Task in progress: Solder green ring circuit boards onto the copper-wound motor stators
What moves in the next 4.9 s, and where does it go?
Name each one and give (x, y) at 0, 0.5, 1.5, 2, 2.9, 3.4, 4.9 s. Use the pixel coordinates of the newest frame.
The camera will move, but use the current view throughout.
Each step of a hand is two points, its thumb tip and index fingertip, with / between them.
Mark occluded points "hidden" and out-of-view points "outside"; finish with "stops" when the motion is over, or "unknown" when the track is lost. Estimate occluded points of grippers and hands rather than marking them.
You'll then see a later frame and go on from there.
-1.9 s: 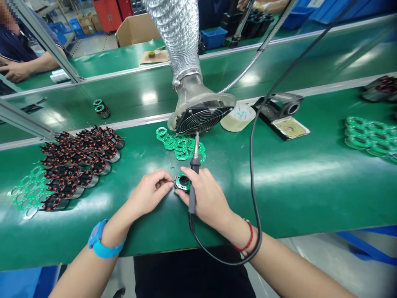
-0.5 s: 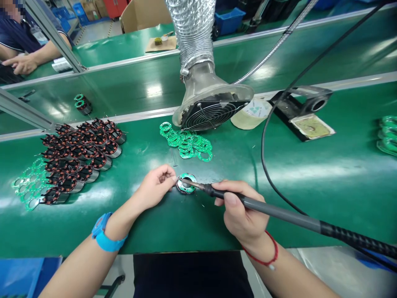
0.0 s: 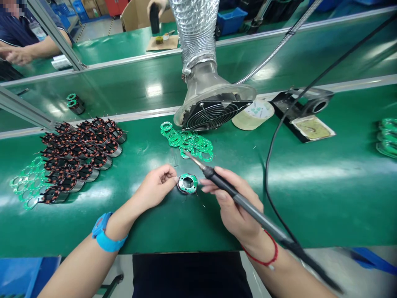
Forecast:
grey soldering iron: (239, 199) (205, 191) (206, 200) (255, 203) (250, 207) (203, 197) (251, 212)
left hand: (179, 178)/(175, 182) (173, 177)/(175, 171) (176, 181)/(175, 185) stops
right hand: (216, 189)/(213, 171) (190, 189)/(188, 168) (193, 193)/(185, 177) (230, 195)/(220, 180) (221, 198)/(212, 190) (191, 193)/(181, 174) (226, 204)/(212, 193)

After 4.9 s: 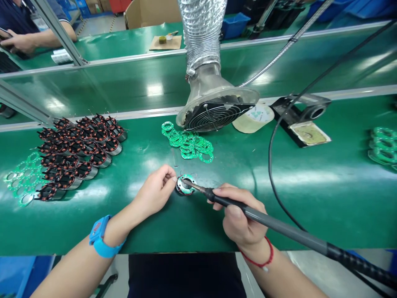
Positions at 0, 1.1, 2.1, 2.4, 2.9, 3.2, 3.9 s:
grey soldering iron: (253, 214) (212, 187) (204, 188) (206, 184) (201, 185) (201, 182) (204, 188)
copper-wound stator with green ring board: (185, 185) (186, 184) (185, 180) (187, 176) (182, 173) (183, 173) (181, 177)
left hand: (175, 178)/(175, 183) (187, 196)/(186, 172) (178, 190)/(180, 172) (185, 192)/(182, 169) (184, 170)/(179, 172) (182, 171)/(176, 172) (184, 190)/(183, 163)
right hand: (228, 206)/(214, 195) (191, 187)/(200, 166) (188, 185)/(192, 167) (190, 183)/(194, 165) (189, 182)/(191, 165) (189, 181)/(191, 165) (193, 185)/(195, 164)

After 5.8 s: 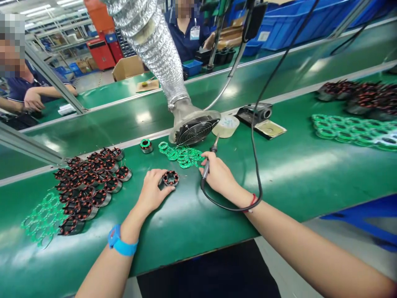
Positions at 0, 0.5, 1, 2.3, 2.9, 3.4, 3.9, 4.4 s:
grey soldering iron: (208, 162) (208, 180) (189, 186) (226, 199) stops
copper-wound stator: (170, 179) (171, 191) (163, 186) (170, 188) stops
left hand: (173, 187)/(169, 174) (171, 198)/(174, 183) (164, 192)/(165, 180) (171, 196)/(174, 179) stops
right hand: (201, 169)/(200, 158) (199, 188)/(196, 174) (192, 191)/(177, 181) (207, 196)/(204, 194) (209, 192)/(206, 192) stops

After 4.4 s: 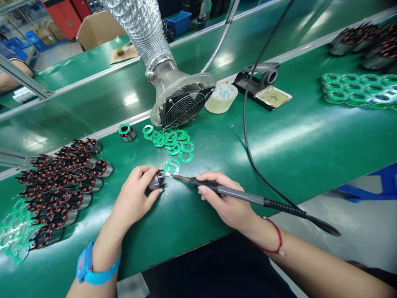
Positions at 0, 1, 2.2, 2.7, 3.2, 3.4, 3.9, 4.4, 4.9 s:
grey soldering iron: (220, 190) (197, 182) (199, 173) (199, 187) (177, 183) (184, 180) (197, 193) (207, 181) (206, 193)
copper-wound stator: (156, 180) (157, 180) (171, 186) (175, 190) (170, 190) (174, 184) (181, 188) stops
green ring circuit board: (171, 171) (172, 170) (183, 188) (188, 189) (179, 184) (175, 182) (181, 185) (186, 184) (185, 186)
left hand: (157, 187)/(159, 169) (157, 186)/(160, 170) (171, 195)/(171, 177) (164, 193)/(169, 194) (173, 192)/(174, 178) (173, 191)/(173, 175) (174, 193)/(177, 178) (182, 189)/(184, 173) (181, 193)/(185, 178)
right hand: (200, 186)/(196, 181) (185, 180)/(175, 171) (183, 170)/(179, 158) (184, 198)/(181, 175) (176, 187)/(161, 177) (177, 189)/(167, 175) (191, 194)/(179, 177) (196, 187)/(190, 170) (196, 188)/(190, 176)

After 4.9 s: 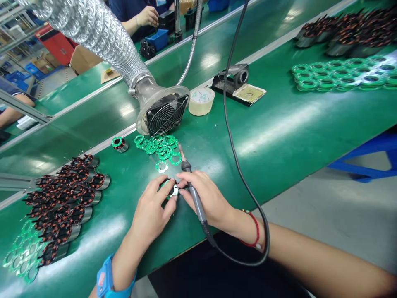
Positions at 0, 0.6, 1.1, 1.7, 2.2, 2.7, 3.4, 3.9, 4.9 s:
grey soldering iron: (193, 192) (181, 188) (172, 182) (189, 185) (206, 177) (180, 183) (179, 177) (172, 197) (200, 181)
copper-wound stator: (174, 190) (171, 193) (165, 188) (163, 186) (167, 186) (164, 186) (165, 183) (160, 191) (160, 187)
green ring circuit board: (174, 188) (170, 190) (165, 187) (163, 184) (166, 184) (164, 184) (165, 181) (159, 188) (159, 185)
left hand: (173, 195)/(176, 180) (169, 202)/(161, 171) (160, 186)/(160, 190) (155, 185)/(155, 189) (156, 184)/(155, 186) (157, 185)/(155, 187) (163, 192)/(167, 191) (157, 184)/(155, 187) (149, 186)/(150, 189)
right hand: (185, 189)/(177, 178) (178, 196)/(163, 180) (163, 194)/(154, 176) (175, 183)/(164, 169) (185, 180)/(178, 177) (171, 184)/(158, 172) (170, 186)/(161, 169) (167, 196)/(148, 189) (182, 183)/(174, 173)

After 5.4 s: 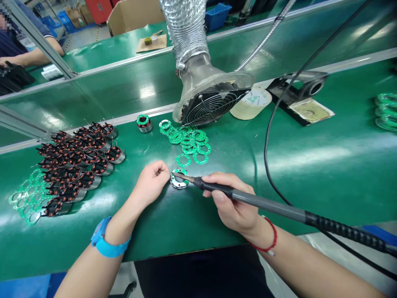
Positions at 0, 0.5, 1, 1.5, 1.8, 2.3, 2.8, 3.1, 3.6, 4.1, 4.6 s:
grey soldering iron: (242, 196) (237, 194) (239, 196) (237, 206) (240, 206) (200, 188) (200, 174) (196, 178) (197, 202) (231, 192) (247, 197)
copper-wound stator: (179, 180) (179, 180) (180, 180) (179, 179) (179, 178) (181, 178) (187, 174) (185, 178) (180, 184) (182, 179) (182, 180)
green ring circuit board: (179, 177) (179, 177) (180, 177) (179, 176) (179, 177) (181, 176) (187, 172) (185, 177) (181, 182) (182, 178) (182, 178)
left hand: (167, 174)/(165, 178) (167, 173)/(164, 179) (165, 176)/(165, 180) (165, 175)/(165, 180) (165, 174)/(164, 179) (165, 174)/(164, 179) (171, 179)/(172, 173) (173, 178)/(173, 181) (177, 181)/(175, 184) (172, 174)/(170, 180) (169, 174)/(166, 182)
right hand: (210, 190)/(202, 181) (205, 188)/(201, 181) (208, 190)/(203, 182) (207, 193)/(202, 190) (209, 194)/(204, 189) (188, 186)/(181, 171) (186, 181)/(185, 162) (180, 185)/(181, 166) (187, 194)/(174, 180) (207, 182)/(201, 167) (212, 188)/(206, 182)

